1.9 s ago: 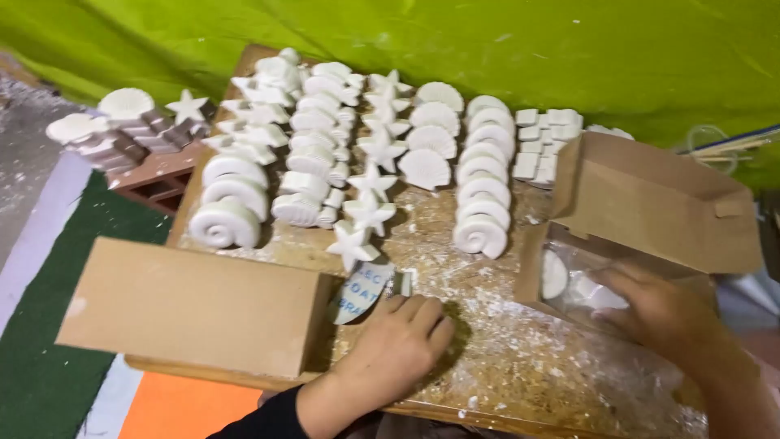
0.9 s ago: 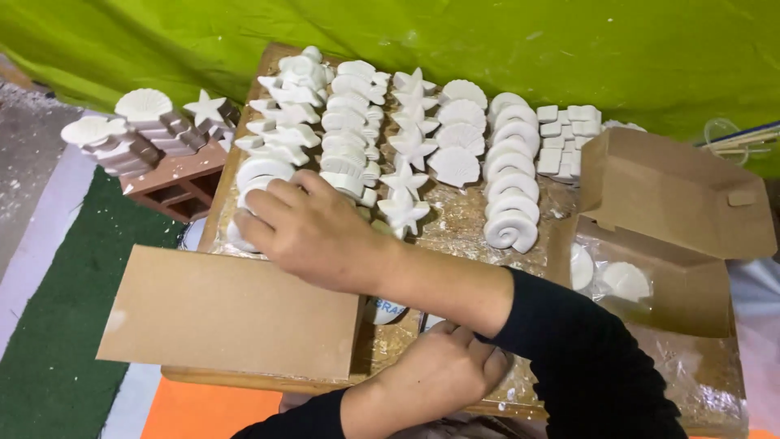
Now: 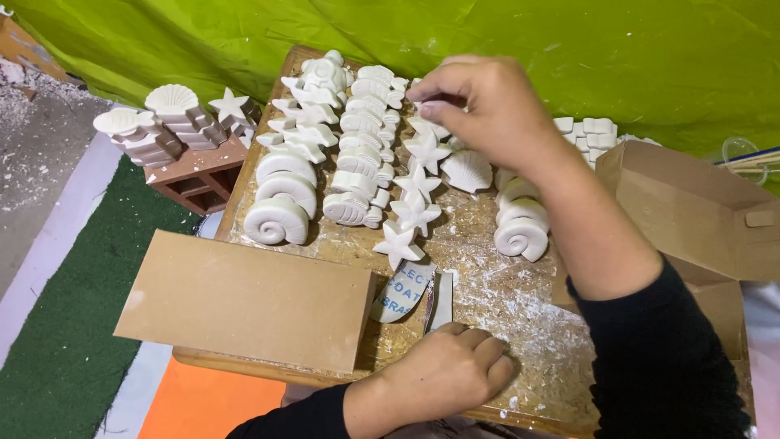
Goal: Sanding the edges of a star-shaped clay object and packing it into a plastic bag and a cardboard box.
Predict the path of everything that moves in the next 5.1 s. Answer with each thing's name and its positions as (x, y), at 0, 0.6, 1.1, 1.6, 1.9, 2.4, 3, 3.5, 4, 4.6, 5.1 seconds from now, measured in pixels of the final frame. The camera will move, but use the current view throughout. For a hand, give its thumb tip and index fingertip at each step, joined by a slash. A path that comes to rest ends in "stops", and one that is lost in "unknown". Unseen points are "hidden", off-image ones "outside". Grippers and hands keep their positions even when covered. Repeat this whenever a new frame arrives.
white clay star: (399, 245) (399, 245) (402, 252) (449, 259) (420, 261) (429, 265) (466, 260) (479, 267) (490, 277) (497, 278) (495, 283)
folded maroon and grey sandpaper: (440, 300) (440, 300) hidden hidden hidden hidden (542, 269) (580, 332) (621, 290) (553, 278) (549, 288)
left hand: (495, 363)/(492, 371) (493, 361)/(491, 364) (482, 351)/(483, 366) (448, 300)/(441, 241) (406, 276)/(436, 244) (415, 281)/(429, 230) (449, 253)/(477, 227) (471, 256)/(490, 237) (485, 270)/(498, 249) (498, 274)/(503, 250) (502, 277)/(508, 254)
right hand: (421, 108)/(409, 99) (400, 266)/(387, 216) (402, 271)/(415, 246) (452, 290)/(473, 283) (516, 281)/(509, 281) (462, 332)/(462, 321) (558, 272)/(530, 249) (593, 308)/(595, 298) (595, 305)/(587, 279) (555, 300)/(543, 278) (533, 309)/(534, 286)

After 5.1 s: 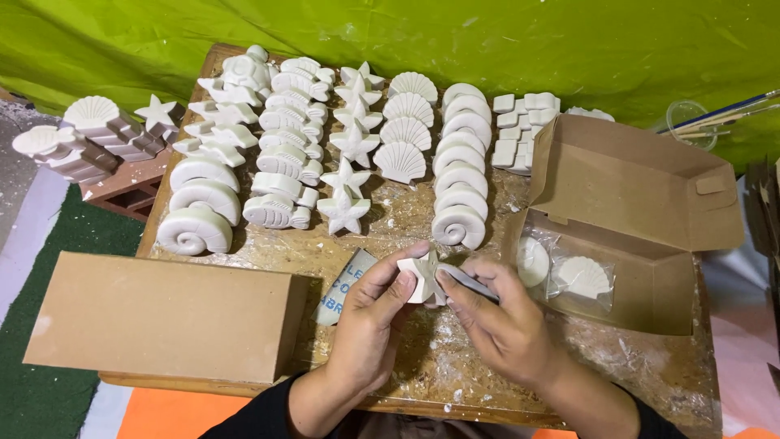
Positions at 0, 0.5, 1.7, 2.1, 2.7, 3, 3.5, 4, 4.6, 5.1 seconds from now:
white clay star: (423, 278) (427, 283) (426, 288) (427, 287) (441, 301) (435, 289) (438, 291) (440, 294) (436, 288) (438, 303)
folded maroon and grey sandpaper: (467, 282) (469, 273) (474, 295) (478, 306) (483, 286) (471, 300) (471, 301) (469, 304) (466, 313) (476, 305)
left hand: (412, 275)/(426, 248) (415, 281)/(430, 252) (412, 283)/(431, 254) (408, 285)/(430, 257) (432, 300)/(449, 263) (424, 293)/(431, 269) (431, 299)/(438, 278) (431, 299)/(440, 282) (425, 293)/(433, 275) (431, 299)/(441, 286)
right hand: (463, 302)/(451, 281) (462, 296)/(452, 271) (461, 306)/(452, 285) (474, 315)/(455, 297) (470, 310)/(464, 289) (457, 323)/(454, 304) (455, 323)/(456, 314) (457, 321)/(451, 307) (445, 323)/(445, 305) (452, 314)/(451, 294)

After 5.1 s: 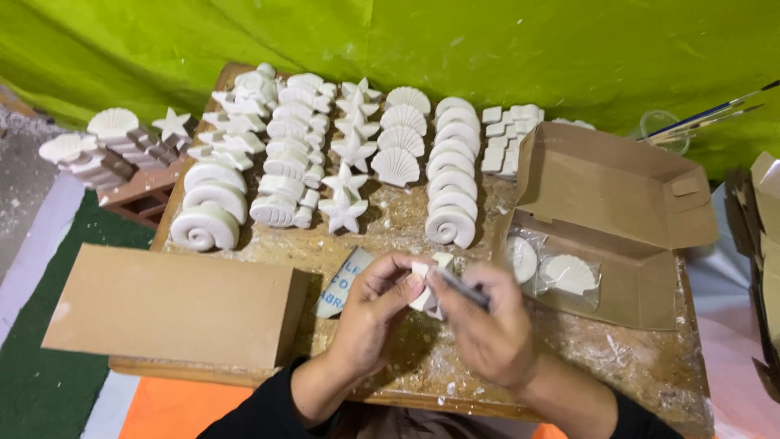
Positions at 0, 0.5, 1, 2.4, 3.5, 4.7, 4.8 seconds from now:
white clay star: (427, 285) (439, 264) (430, 255) (439, 277) (439, 282) (426, 259) (431, 263)
folded maroon and grey sandpaper: (461, 287) (476, 238) (475, 257) (486, 260) (470, 276) (456, 274) (469, 259)
left hand: (420, 281)/(429, 270) (425, 257)/(437, 243) (411, 246)/(424, 237) (421, 262)/(435, 255) (432, 273)/(441, 262) (409, 261)/(416, 245) (417, 268)/(422, 253)
right hand: (439, 297)/(438, 275) (474, 259)/(459, 249) (462, 266)/(447, 257) (476, 267)/(458, 259) (450, 290)/(446, 273) (450, 292)/(443, 272) (461, 276)/(455, 253)

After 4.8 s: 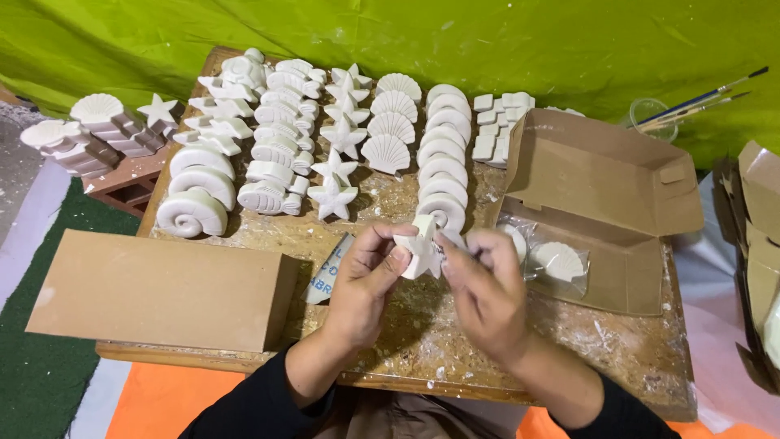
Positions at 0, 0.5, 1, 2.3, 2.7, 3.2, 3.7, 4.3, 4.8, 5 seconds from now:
white clay star: (419, 248) (415, 245) (414, 244) (429, 255) (432, 262) (437, 259) (416, 243) (419, 241) (410, 235) (404, 232)
folded maroon and grey sandpaper: (457, 244) (463, 255) (459, 262) (450, 280) (468, 241) (480, 231) (446, 250) (448, 258) (452, 251) (445, 265)
left hand: (405, 253)/(410, 238) (403, 258)/(408, 235) (399, 255)/(405, 235) (415, 262)/(424, 243) (421, 267)/(429, 250) (432, 283)/(416, 245) (405, 257)/(412, 227) (401, 249)/(411, 225) (386, 236)/(398, 218) (382, 235)/(393, 215)
right hand: (450, 261)/(443, 237) (447, 264)/(444, 238) (461, 272)/(444, 252) (438, 287)/(433, 270) (459, 259)/(453, 236) (475, 256)/(475, 229) (440, 283)/(435, 258) (439, 283)/(432, 256) (447, 274)/(438, 247) (447, 283)/(428, 264)

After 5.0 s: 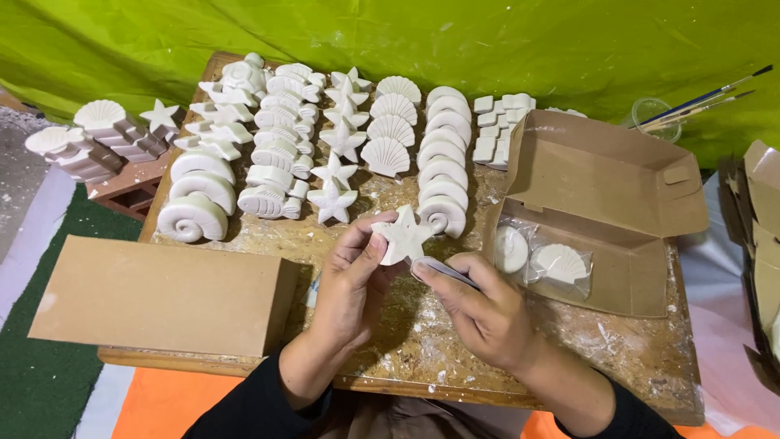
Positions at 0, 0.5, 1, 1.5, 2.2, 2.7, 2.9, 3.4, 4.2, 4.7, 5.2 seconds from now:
white clay star: (403, 237) (405, 241) (413, 249) (417, 244) (416, 247) (422, 256) (423, 257) (424, 260) (424, 259) (421, 250) (418, 253)
folded maroon and grey sandpaper: (445, 270) (439, 255) (455, 244) (448, 265) (459, 270) (467, 240) (454, 262) (454, 264) (464, 248) (436, 272) (448, 248)
left hand: (381, 239)/(392, 219) (396, 259)/(394, 234) (404, 266)/(408, 243) (401, 257)/(404, 234) (402, 258)/(408, 235) (402, 251)/(413, 234) (410, 262)/(419, 242) (412, 267)/(420, 245) (406, 265)/(415, 243) (400, 257)/(407, 236) (412, 259)/(417, 239)
right hand: (447, 287)/(428, 268) (435, 286)/(434, 251) (453, 274)/(452, 239) (445, 286)/(434, 264) (458, 274)/(438, 259) (470, 261)/(441, 236) (459, 279)/(438, 268) (444, 280)/(437, 261) (474, 274)/(461, 273) (427, 307)/(428, 271) (445, 286)/(438, 251)

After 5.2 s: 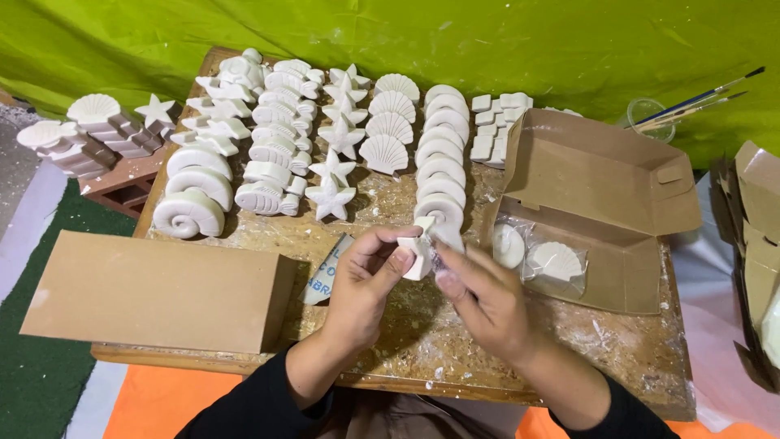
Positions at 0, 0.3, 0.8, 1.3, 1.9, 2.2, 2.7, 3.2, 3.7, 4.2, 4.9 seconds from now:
white clay star: (417, 249) (414, 243) (420, 254) (413, 242) (411, 242) (419, 247) (417, 254) (411, 246) (418, 256) (423, 265) (421, 269)
folded maroon and grey sandpaper: (446, 244) (435, 257) (455, 233) (439, 256) (437, 259) (435, 264) (450, 239) (437, 258) (462, 227) (451, 245) (448, 249)
left hand: (410, 255)/(416, 235) (404, 250)/(411, 233) (396, 246)/(408, 232) (400, 254)/(404, 232) (399, 255)/(401, 233) (405, 255)/(411, 235) (398, 246)/(408, 231) (392, 242)/(405, 226) (399, 253)/(411, 238) (410, 259)/(419, 242) (412, 261)/(420, 246)
right hand: (443, 282)/(436, 247) (437, 288)/(427, 265) (461, 265)/(443, 241) (434, 298)/(431, 263) (430, 302)/(425, 270) (441, 290)/(428, 271) (461, 274)/(439, 248) (450, 288)/(429, 267) (462, 257)/(457, 230) (457, 270)/(443, 251) (451, 286)/(439, 261)

